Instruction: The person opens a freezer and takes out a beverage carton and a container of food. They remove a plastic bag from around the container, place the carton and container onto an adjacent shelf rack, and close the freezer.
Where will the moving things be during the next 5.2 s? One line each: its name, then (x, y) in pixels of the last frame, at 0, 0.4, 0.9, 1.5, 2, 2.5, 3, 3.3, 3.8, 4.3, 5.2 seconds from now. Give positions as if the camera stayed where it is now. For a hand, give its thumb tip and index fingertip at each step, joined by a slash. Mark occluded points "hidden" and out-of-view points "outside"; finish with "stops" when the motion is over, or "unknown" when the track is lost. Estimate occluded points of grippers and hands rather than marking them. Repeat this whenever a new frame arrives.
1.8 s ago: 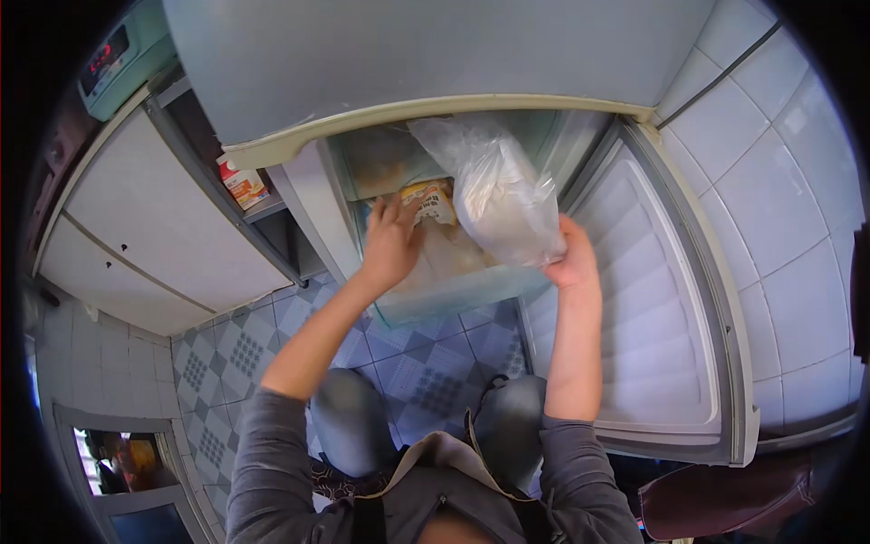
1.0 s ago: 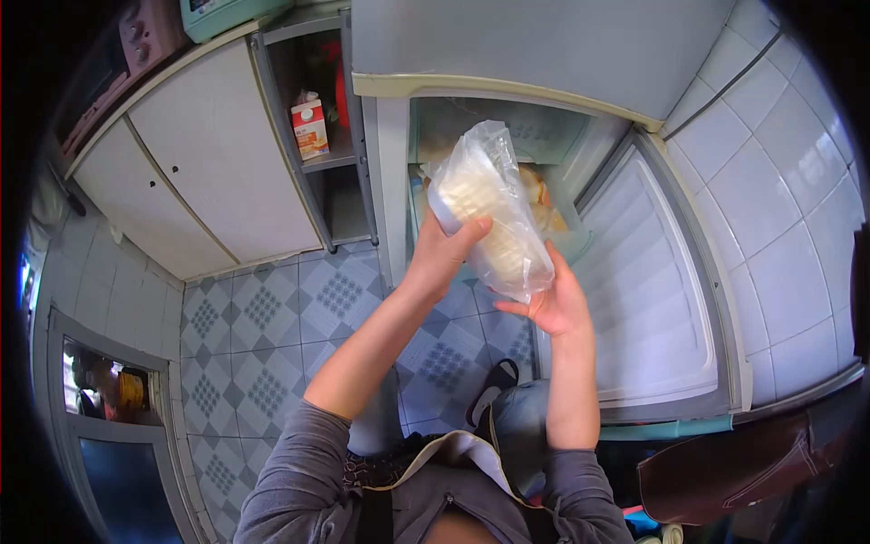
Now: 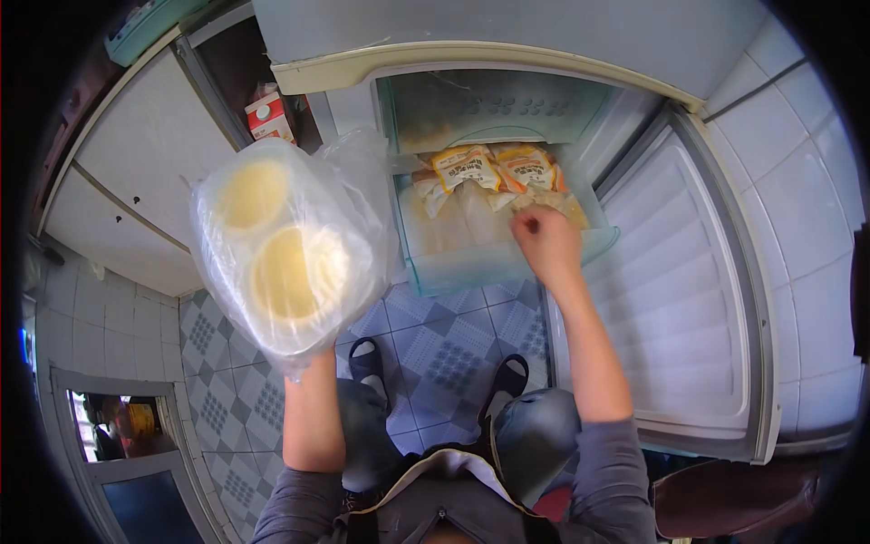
food container in clear plastic bag: (283, 248) (276, 250) (283, 256) (290, 251) (294, 236) (285, 235) (317, 219) (379, 260) (489, 389) (438, 385) (395, 347)
translucent green freezer drawer: (500, 238) (500, 238) (500, 238) (500, 238) (500, 238) (492, 205) (486, 232) stops
small clear packet of pale frozen food: (480, 215) (491, 219) (500, 214) (475, 213) (472, 205) (472, 188) hidden hidden hidden hidden hidden
left hand: (260, 272)/(285, 236) (268, 277)/(277, 239) (267, 297)/(287, 266) (274, 292)/(295, 261) (289, 270)/(312, 238) (290, 261)/(312, 227) (281, 234)/(312, 200) (328, 252)/(376, 225) (401, 315)/(364, 245) (419, 300)/(431, 282) (356, 332)/(356, 321)
right hand: (508, 221)/(521, 224) (494, 227)/(509, 219) (509, 216)/(522, 211) (474, 230)/(485, 213) (479, 223)/(491, 206) (486, 251)/(508, 246) (453, 199)/(464, 181) (446, 175)/(423, 183) (458, 231)/(445, 199) (459, 361)/(484, 315) (501, 273)/(457, 272)

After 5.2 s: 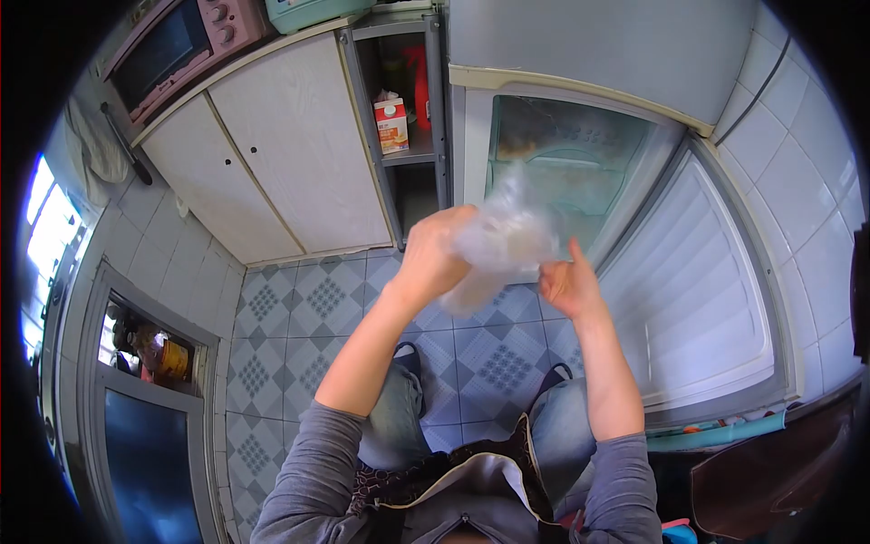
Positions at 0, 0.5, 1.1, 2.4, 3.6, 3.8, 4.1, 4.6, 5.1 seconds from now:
food container in clear plastic bag: (498, 256) (494, 251) (510, 246) (440, 202) (365, 222) (378, 214) (394, 185) (412, 146) (412, 142)
freezer door: (693, 286) (693, 286) (693, 286) (691, 303) (553, 206) (551, 189) stops
left hand: (472, 239)/(473, 232) (437, 191)/(446, 211) (480, 225)/(473, 222) (416, 194)/(405, 184) (344, 216)/(346, 213) (363, 206)/(372, 209) (379, 179)/(388, 183) (394, 138)/(400, 142) (390, 137)/(391, 140)
right hand: (570, 233)/(536, 237) (506, 258)/(530, 217) (531, 242)/(521, 252) (724, 415)/(739, 425) (505, 193)/(522, 179) (501, 195)/(518, 181) (449, 220)/(456, 203) (444, 230)/(447, 220) (440, 230)/(440, 223)

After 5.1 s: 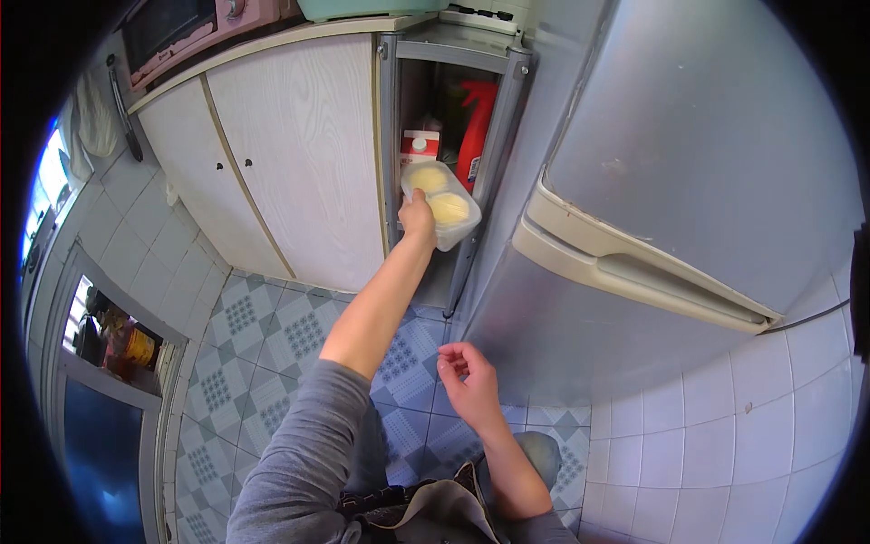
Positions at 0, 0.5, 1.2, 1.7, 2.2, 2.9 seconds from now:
food container in clear plastic bag: (442, 201) (438, 191) (439, 176) (437, 187) (439, 185) (336, 315)
left hand: (416, 188)/(418, 189) (409, 180)/(420, 184) (424, 179)/(414, 200) (447, 186)/(421, 223) (432, 181)/(409, 208) outside/(422, 500)
right hand: (442, 361)/(445, 350) (430, 370)/(432, 363) (432, 373)/(434, 366) (428, 374)/(430, 365) (443, 368)/(446, 361) (378, 508)/(386, 479)

